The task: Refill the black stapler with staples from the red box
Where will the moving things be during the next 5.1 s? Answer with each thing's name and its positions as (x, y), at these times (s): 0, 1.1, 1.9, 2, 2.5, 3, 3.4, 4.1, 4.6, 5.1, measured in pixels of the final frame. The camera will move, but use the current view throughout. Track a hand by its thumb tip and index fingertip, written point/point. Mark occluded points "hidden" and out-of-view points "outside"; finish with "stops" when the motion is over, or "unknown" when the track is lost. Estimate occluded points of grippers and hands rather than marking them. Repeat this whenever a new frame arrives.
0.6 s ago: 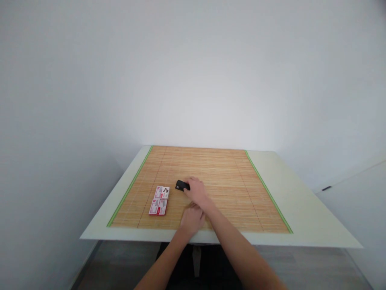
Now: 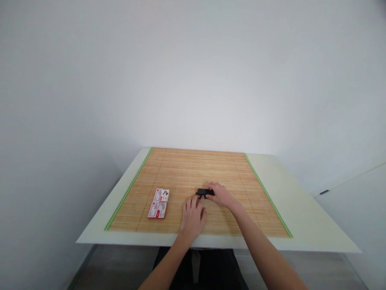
black stapler: (206, 193) (216, 194) stops
red and white staple box: (162, 209) (162, 209) (212, 211) (212, 212) (209, 210) (200, 210) (207, 210) stops
left hand: (204, 209)/(205, 197) (166, 211)/(163, 204) (211, 218)/(213, 202) (209, 218)/(211, 202) (202, 215)/(203, 207) (201, 215)/(203, 207) (202, 215)/(203, 207) (202, 215)/(203, 206) (201, 216)/(202, 205) (206, 216)/(206, 206)
right hand: (205, 196)/(204, 190) (243, 202)/(236, 200) (224, 212)/(219, 218) (227, 211)/(221, 215) (217, 216)/(214, 205) (204, 208)/(203, 210) (211, 208)/(210, 208) (212, 209)/(213, 210) (222, 214)/(222, 204) (214, 216)/(212, 206)

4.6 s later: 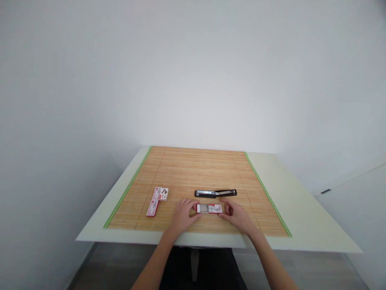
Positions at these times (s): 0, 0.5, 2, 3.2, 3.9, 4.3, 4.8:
black stapler: (215, 193) (215, 193) (216, 201) (216, 201) (207, 200) (208, 200) (212, 199)
left hand: (200, 215)/(200, 204) (205, 215)/(205, 205) (205, 206)/(203, 198) (203, 208)/(202, 199) (205, 207)/(202, 200) (202, 204)/(201, 197) (211, 218)/(209, 213)
right hand: (221, 213)/(221, 203) (213, 215)/(211, 205) (205, 203)/(204, 199) (237, 201)/(234, 192) (206, 205)/(204, 196) (210, 204)/(207, 195) (215, 203)/(214, 195)

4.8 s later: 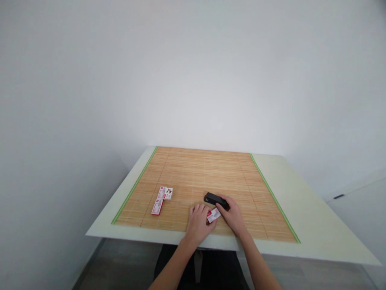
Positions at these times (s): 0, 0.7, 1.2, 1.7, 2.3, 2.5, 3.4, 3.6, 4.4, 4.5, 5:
red and white staple box: (213, 215) (196, 208) (199, 208) (206, 208) (208, 209) (208, 209) (208, 209) hidden hidden hidden hidden
red box with white label: (162, 193) (162, 193) (162, 193) (162, 193) (162, 193) (162, 194) (204, 207) (207, 208) (207, 211) (207, 211) hidden
red box with white label: (157, 207) (157, 207) (157, 207) (157, 207) (157, 207) (157, 207) (157, 207) (157, 207) (157, 206) (157, 207) (209, 209)
left hand: (215, 220)/(214, 214) (200, 210)/(196, 200) (198, 210)/(198, 201) (206, 211)/(206, 201) (190, 203)/(190, 195) (170, 199)/(167, 189) (210, 218)/(209, 201) (213, 220)/(209, 203) (160, 214)/(160, 195) (156, 214)/(157, 198) (211, 221)/(211, 206)
right hand: (219, 204)/(219, 197) (220, 205)/(220, 200) (218, 218)/(219, 208) (215, 220)/(215, 211) (217, 219)/(218, 205) (217, 219)/(219, 204) (216, 220)/(218, 205) (216, 220)/(217, 210) (217, 221)/(221, 204) (217, 221)/(220, 204) (217, 221)/(217, 208)

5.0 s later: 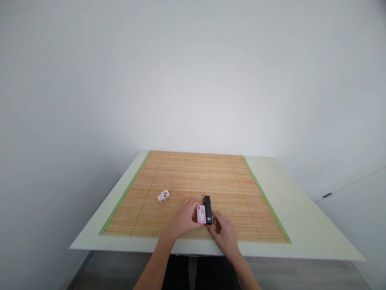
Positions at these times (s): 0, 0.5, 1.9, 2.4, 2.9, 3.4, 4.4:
black stapler: (208, 209) (208, 210) (209, 209) (208, 208) (208, 209) (237, 206) (248, 206)
red box with white label: (201, 213) (202, 215) (202, 215) (201, 213) (201, 214) (233, 212) (244, 212)
small white box with black picture: (163, 196) (163, 196) (201, 201) (201, 200) (200, 200) (227, 199) (239, 198)
left hand: (204, 225)/(204, 210) (204, 227)/(201, 200) (196, 199)/(196, 193) (202, 209)/(197, 200) (200, 213)/(201, 202) (231, 212)/(233, 201) (239, 213)/(242, 202)
right hand: (211, 225)/(211, 213) (211, 226)/(211, 210) (206, 226)/(211, 207) (205, 225)/(210, 207) (205, 226)/(209, 208) (237, 223)/(237, 206) (248, 221)/(249, 207)

